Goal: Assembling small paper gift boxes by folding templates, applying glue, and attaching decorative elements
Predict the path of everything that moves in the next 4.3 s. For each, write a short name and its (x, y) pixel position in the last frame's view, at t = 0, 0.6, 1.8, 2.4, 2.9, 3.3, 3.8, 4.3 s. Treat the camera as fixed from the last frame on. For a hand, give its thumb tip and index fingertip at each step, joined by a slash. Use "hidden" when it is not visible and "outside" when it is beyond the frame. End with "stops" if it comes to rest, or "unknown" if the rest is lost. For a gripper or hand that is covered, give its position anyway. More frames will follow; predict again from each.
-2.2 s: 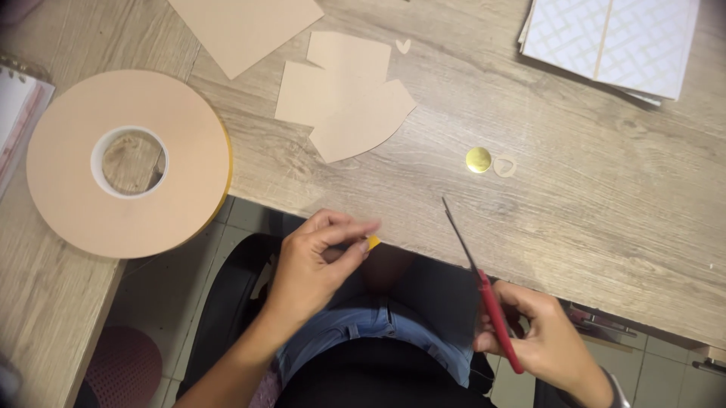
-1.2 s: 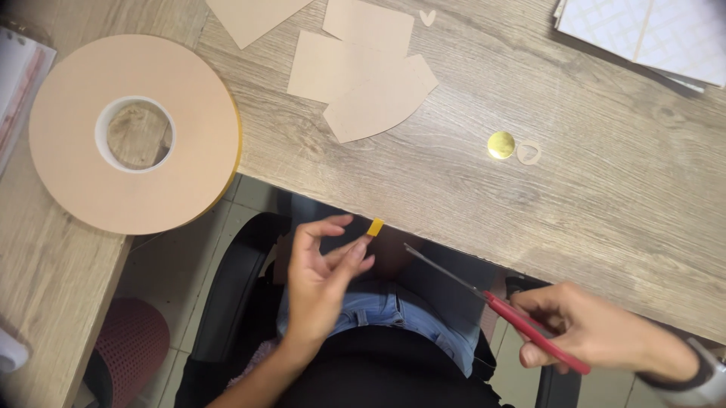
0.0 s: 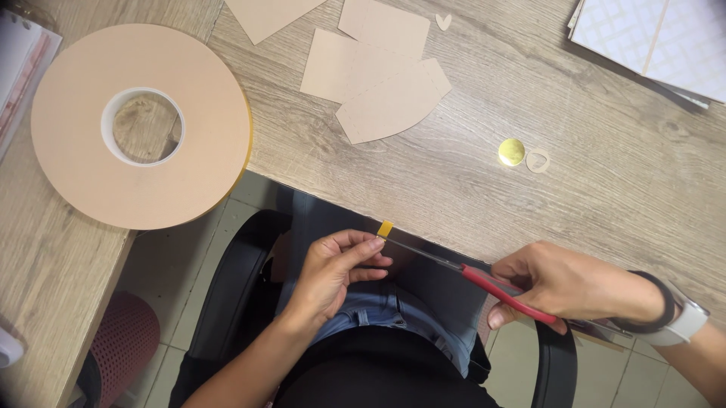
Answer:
red-handled scissors: (467, 271) (470, 273) (471, 273) (471, 268) (593, 254) (653, 209) stops
thin yellow tape strip: hidden (346, 220) (332, 209) (333, 208) (419, 181) (517, 149) (550, 153) hidden
thin yellow tape strip: hidden hidden (359, 216) (356, 215) (442, 190) (541, 161) (568, 160) hidden
thin yellow tape strip: hidden hidden hidden hidden hidden (563, 195) (579, 193) (573, 206)
left hand: (379, 245)/(381, 243) (376, 238)/(345, 219) (375, 233)/(335, 213) (376, 234)/(337, 212) (449, 255)/(411, 217) (532, 194)/(516, 152) (560, 188)/(555, 151) (515, 197)/(571, 156)
right hand: (483, 328)/(529, 309) (486, 326)/(503, 325) (488, 328)/(507, 323) (487, 322)/(513, 316) (588, 317)/(599, 294) (674, 249)/(697, 228) (595, 193)/(590, 196) (585, 206)/(580, 208)

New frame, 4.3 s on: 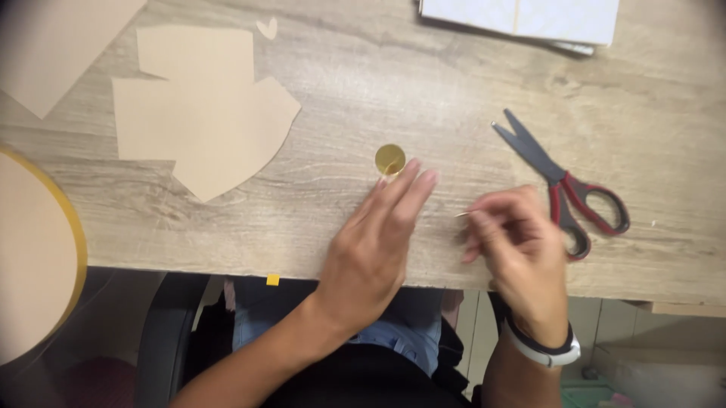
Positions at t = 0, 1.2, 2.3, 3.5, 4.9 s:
beige paper disc with heart cutout: hidden hidden (403, 217) (357, 224) (389, 248)
thin yellow tape strip: hidden (408, 209) (354, 166) hidden hidden
thin yellow tape strip: hidden (383, 186) (391, 207) (409, 237) (384, 234)
thin yellow tape strip: (462, 214) hidden (410, 223) (361, 230) (389, 251)
left hand: (397, 220)/(429, 177) (379, 228)/(396, 212) (378, 243)/(353, 173) (356, 237)/(328, 197) (387, 290)/(400, 278)
right hand: (473, 212)/(470, 213) (415, 227)/(419, 226) (418, 227)/(418, 219) (423, 238)/(422, 238) (394, 234)/(395, 236)

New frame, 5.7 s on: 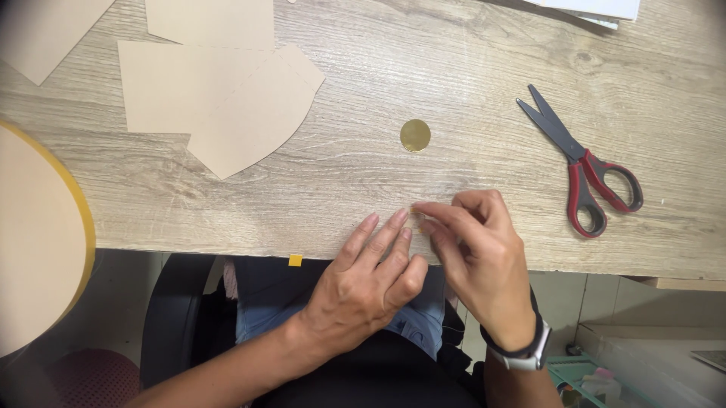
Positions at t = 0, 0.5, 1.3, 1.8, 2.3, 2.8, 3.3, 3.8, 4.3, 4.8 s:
beige paper disc with heart cutout: (419, 218) (417, 219) (419, 220) (417, 222) (415, 217) (412, 224) (408, 224) (415, 218) (426, 251) (434, 188)
left hand: (410, 269)/(420, 262) (410, 270)/(419, 259) (401, 269)/(420, 235) (397, 269)/(418, 230) (410, 269)/(420, 238) (383, 256)/(414, 236) (387, 264)/(415, 237) (400, 275)/(423, 249) (424, 287)/(425, 289) (421, 199)/(428, 193)
right hand: (432, 223)/(423, 205) (442, 223)/(422, 208) (444, 236)/(434, 228) (448, 232)/(451, 233) (428, 220)/(427, 219) (418, 218)/(417, 219) (417, 215)/(420, 212) (428, 256)/(424, 228) (439, 238)/(424, 225) (452, 201)/(448, 191)

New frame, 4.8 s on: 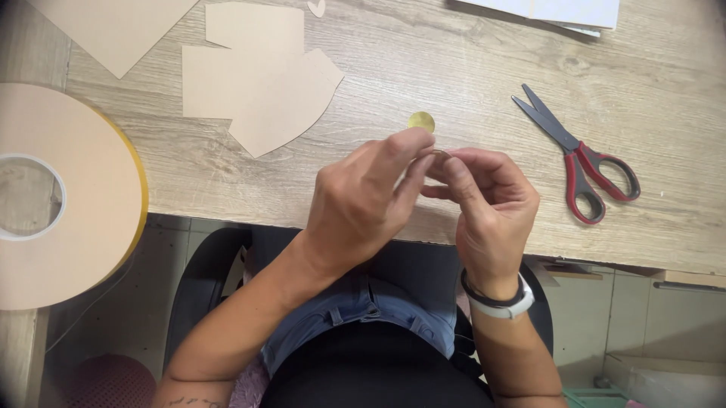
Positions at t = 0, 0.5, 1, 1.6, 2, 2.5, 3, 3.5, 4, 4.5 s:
beige paper disc with heart cutout: (438, 155) (450, 156) (449, 158) (449, 160) (448, 161) (448, 159) (445, 156) (449, 159) (447, 163) (449, 166)
left hand: (426, 156)/(430, 143) (457, 166)/(459, 165) (448, 148)/(450, 157) (426, 156)/(451, 149) (444, 167)/(442, 169) (436, 167)/(438, 168) (447, 167)/(450, 152) (386, 172)/(391, 156) (415, 147)/(430, 151) (427, 152)/(432, 155)
right hand: (453, 163)/(450, 158) (464, 170)/(460, 159) (456, 168)/(451, 153) (455, 170)/(447, 159) (457, 173)/(450, 161) (457, 171)/(448, 158) (452, 166)/(441, 157) (472, 157)/(453, 146) (463, 171)/(456, 138) (453, 178)/(461, 137)

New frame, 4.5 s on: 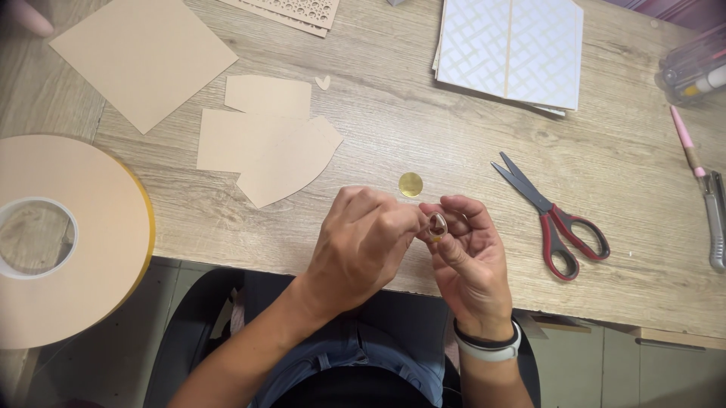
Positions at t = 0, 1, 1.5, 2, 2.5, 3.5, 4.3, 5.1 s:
left hand: (416, 216)/(421, 221) (414, 212)/(410, 223) (416, 212)/(411, 228) (416, 225)/(416, 237) (343, 242)/(348, 214) (426, 239)/(433, 252) (427, 240)/(416, 259) (432, 249)/(416, 237)
right hand: (440, 237)/(448, 199) (438, 236)/(446, 197) (438, 237)/(444, 199) (443, 232)/(448, 198) (444, 229)/(444, 196) (442, 241)/(434, 209) (446, 242)/(445, 205) (442, 253)/(463, 209)

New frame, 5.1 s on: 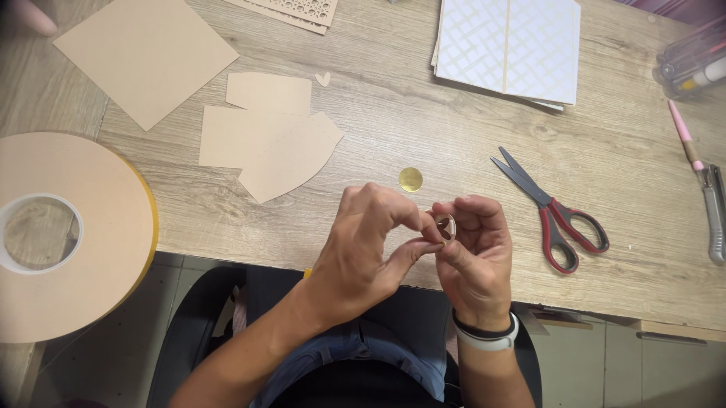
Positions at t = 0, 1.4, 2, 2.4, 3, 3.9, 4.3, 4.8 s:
beige paper disc with heart cutout: (445, 227) (441, 217) (423, 208) (473, 200) (417, 230) stops
gold foil disc: (411, 179) (411, 179) (411, 179) (414, 180) (413, 229) stops
left hand: (433, 239)/(417, 227) (414, 233)/(427, 237) (425, 223)/(378, 195) (419, 244)/(414, 192) (416, 295)/(413, 240) (417, 285)/(410, 238) (415, 288)/(406, 242) (420, 286)/(416, 229)
right hand: (444, 246)/(464, 202) (451, 228)/(451, 197) (438, 217)/(438, 216) (488, 205)/(484, 205) (429, 225)/(426, 234) stops

